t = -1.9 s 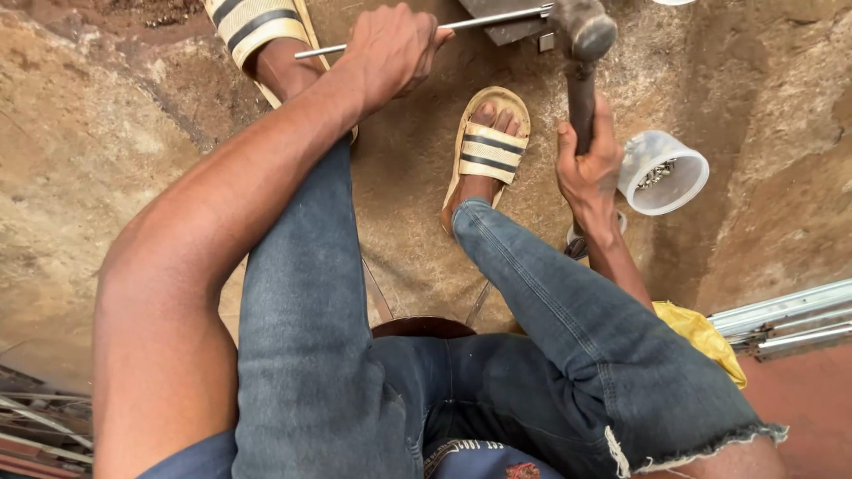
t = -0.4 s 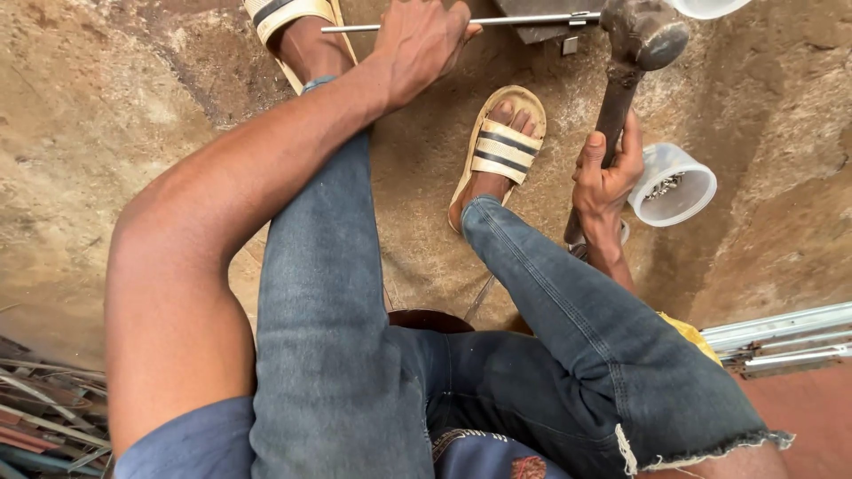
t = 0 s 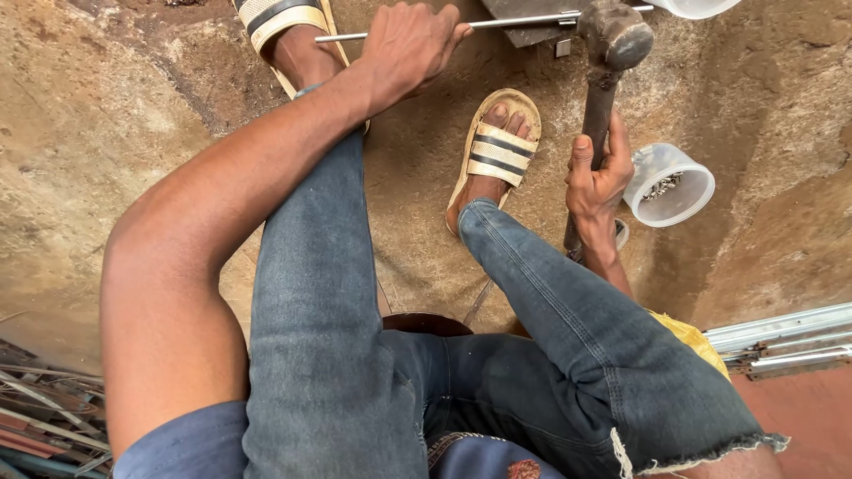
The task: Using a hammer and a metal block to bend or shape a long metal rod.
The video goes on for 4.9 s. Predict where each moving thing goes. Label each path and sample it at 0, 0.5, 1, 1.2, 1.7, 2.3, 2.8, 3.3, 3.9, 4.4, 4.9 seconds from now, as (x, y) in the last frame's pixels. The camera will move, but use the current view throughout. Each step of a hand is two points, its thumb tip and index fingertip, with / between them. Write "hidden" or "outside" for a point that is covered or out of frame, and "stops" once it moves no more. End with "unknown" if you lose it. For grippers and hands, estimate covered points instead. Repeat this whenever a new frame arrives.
long thin metal rod: (483, 24) (480, 29) (473, 29) (468, 42) (471, 29) (478, 24) (565, 6) (494, 12) (488, 10) (462, 24) (476, 43)
hammer: (598, 106) (596, 106) (628, 128) (583, 122) (576, 153) (582, 180) stops
left hand: (471, 24)/(434, 36) (470, 35)/(431, 43) (464, 32)/(435, 35) (460, 34)/(438, 35) (468, 35)/(428, 42) (461, 30)/(429, 25) (503, 32)/(481, 37) (479, 26)/(443, 26) (475, 20)/(441, 20) (464, 24)/(447, 27) (469, 38)/(430, 60)
right hand: (580, 135)/(606, 99) (577, 130)/(602, 97) (595, 147)/(614, 117) (571, 132)/(586, 117) (563, 156)/(565, 158) (575, 19)/(583, 10) (646, 1)/outside outside outside (569, 9)/(570, 4) (580, 23)/(575, 29)

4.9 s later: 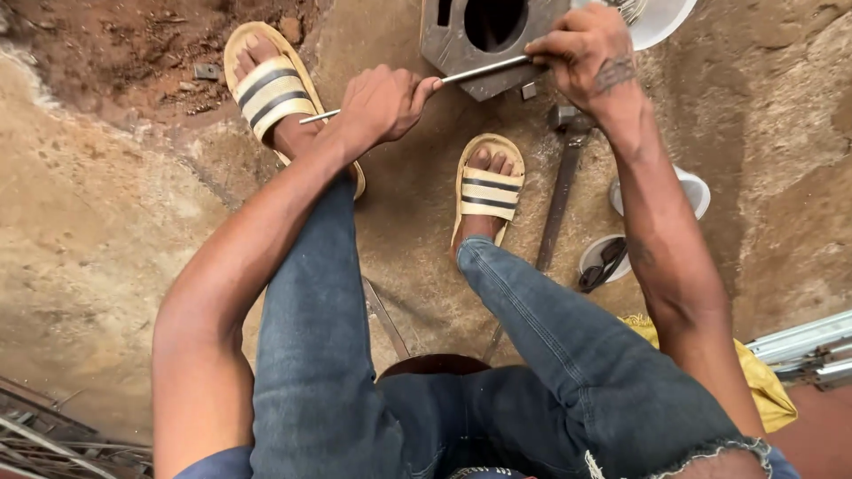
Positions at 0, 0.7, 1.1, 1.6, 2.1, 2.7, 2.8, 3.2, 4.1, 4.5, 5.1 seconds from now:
long thin metal rod: (449, 80) (448, 72) (441, 72) (441, 71) (432, 69) (440, 67) (437, 64) (438, 66) stops
hammer: (562, 186) (589, 175) (570, 135) (581, 138) (573, 128) (569, 131) (561, 124) (585, 134) (564, 119) (558, 114) (557, 116)
left hand: (439, 78)/(411, 103) (441, 76)/(404, 99) (440, 75)/(399, 98) (441, 74)/(397, 94) (436, 75)/(393, 93) (436, 70)/(392, 93) (435, 68)/(391, 87) (437, 70)/(392, 86) (439, 67)/(394, 93) stops
right hand: (542, 44)/(539, 50) (570, 192)/(579, 177) (564, 142)/(576, 120) (581, 149)/(593, 129) (564, 137)/(579, 126) (565, 136)/(573, 128) (560, 136)/(570, 130) (580, 144)/(586, 130) (569, 125)/(576, 127) (566, 121)/(579, 118) (562, 120)/(576, 126)

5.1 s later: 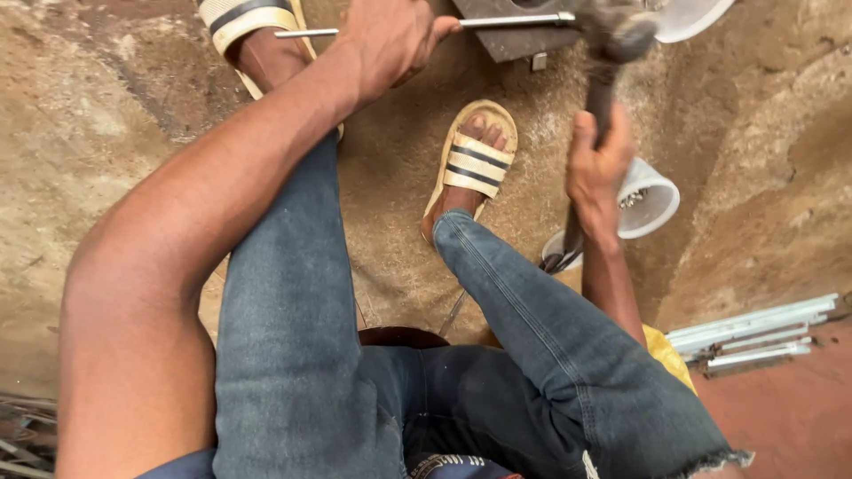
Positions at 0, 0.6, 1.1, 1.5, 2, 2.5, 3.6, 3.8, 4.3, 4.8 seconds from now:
hammer: (599, 106) (598, 117) (598, 112) (591, 115) (582, 117) (655, 141) (640, 137) (589, 127) (571, 107) (585, 97)
left hand: (459, 21)/(408, 37) (457, 17)/(406, 40) (453, 17)/(417, 29) (456, 25)/(432, 32) (453, 27)/(426, 50) (458, 20)/(432, 41) (458, 22)/(431, 48) (458, 14)/(434, 42) (451, 28)/(422, 39) (449, 36)/(438, 29)
right hand: (587, 111)/(591, 120) (569, 119)/(574, 117) (581, 121)/(578, 117) (577, 126)/(574, 123) (568, 126)/(570, 124) (612, 148)/(614, 121) (615, 150)/(613, 126) (575, 142)/(576, 124) (560, 118)/(560, 122) (576, 113)/(580, 116)

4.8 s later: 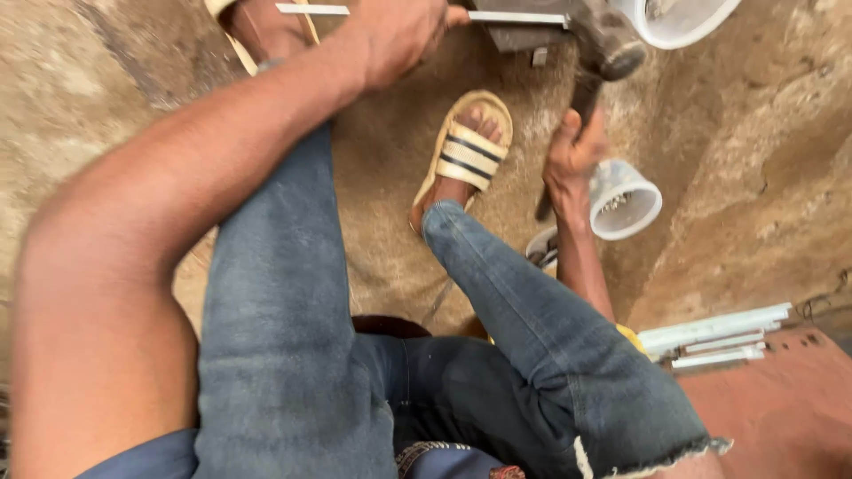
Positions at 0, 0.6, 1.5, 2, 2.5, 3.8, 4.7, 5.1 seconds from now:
long thin metal rod: (461, 16) (465, 22) (461, 13) (305, 24) hidden hidden hidden (451, 29)
hammer: (583, 104) (579, 113) (586, 127) (591, 124) (586, 113) (585, 113) (630, 124) (579, 109)
left hand: (456, 27)/(444, 18) (455, 19)/(449, 35) outside (416, 8)/(426, 42) (397, 3)/(423, 16) (441, 25)/(435, 26) (435, 26)/(425, 34) (442, 30)/(434, 27)
right hand: (574, 118)/(575, 122) (570, 124)/(566, 117) (574, 139)/(567, 132) (583, 130)/(574, 125) (575, 120)/(572, 121) (576, 118)/(568, 122) (621, 136)/(608, 121) (574, 106)/(565, 109)

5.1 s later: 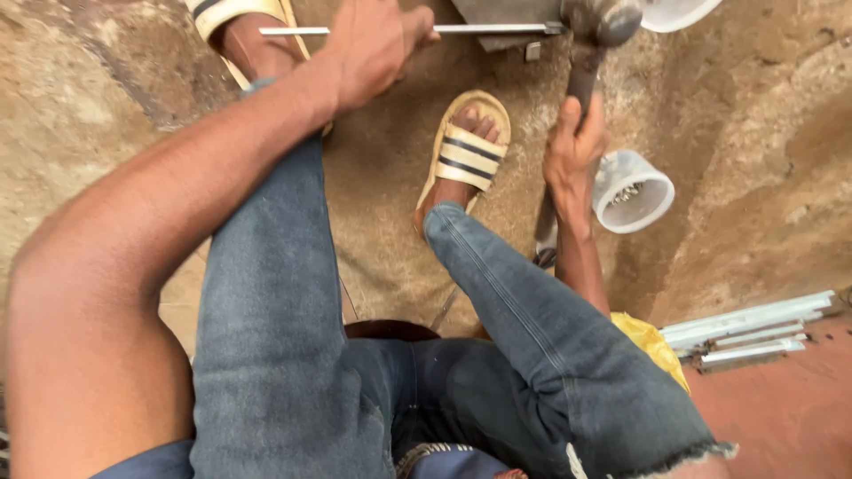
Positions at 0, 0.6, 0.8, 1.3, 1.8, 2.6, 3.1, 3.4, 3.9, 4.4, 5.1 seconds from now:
long thin metal rod: (442, 29) (445, 18) (443, 20) (442, 19) (444, 20) (447, 23) (448, 23) (450, 26) (468, 18) (459, 19) (452, 19)
hammer: (578, 100) (593, 116) (590, 114) (595, 111) (581, 103) (587, 112) (590, 112) (579, 116) (576, 109) (588, 112) (586, 111)
left hand: (433, 32)/(425, 29) (439, 29)/(413, 31) (439, 29)/(418, 26) (439, 28)/(422, 24) (439, 26)/(428, 21) (445, 32)/(422, 35) (443, 31)/(421, 30) (442, 26)/(431, 26) (428, 19)/(451, 32) (442, 23)/(436, 42) (445, 25)/(437, 26)
right hand: (572, 97)/(564, 100) (587, 123)/(574, 127) (582, 124)/(572, 131) (588, 119)/(576, 124) (570, 108)/(568, 124) (576, 124)/(569, 131) (578, 121)/(574, 129) (566, 125)/(566, 135) (563, 113)/(566, 124) (572, 120)/(570, 118) (574, 119)/(570, 121)

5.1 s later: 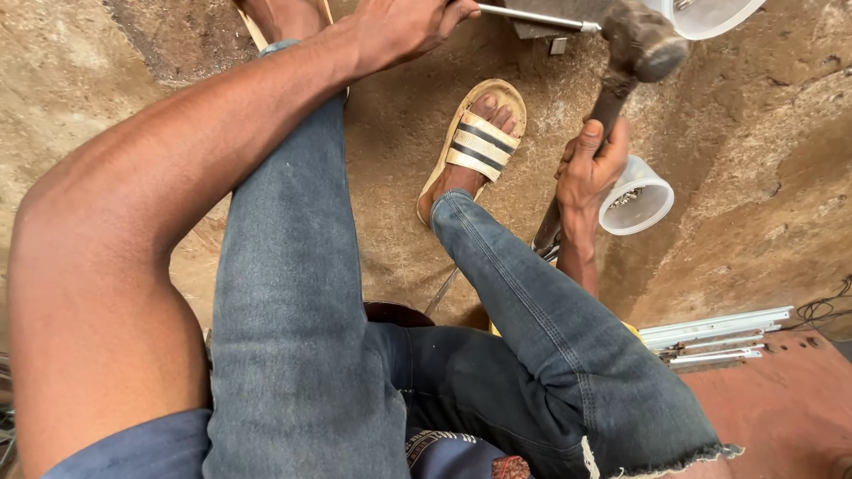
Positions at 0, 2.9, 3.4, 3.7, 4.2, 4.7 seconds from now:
long thin metal rod: (479, 8) hidden (560, 8) (475, 4) (487, 7) (512, 17)
hammer: (604, 117) (609, 113) (606, 114) (605, 142) (559, 162) (559, 162)
right hand: (593, 124)/(585, 125) (599, 120)/(588, 122) (595, 122)/(585, 125) (583, 142)/(593, 156) (584, 126)/(590, 130) (588, 14)/(581, 20)

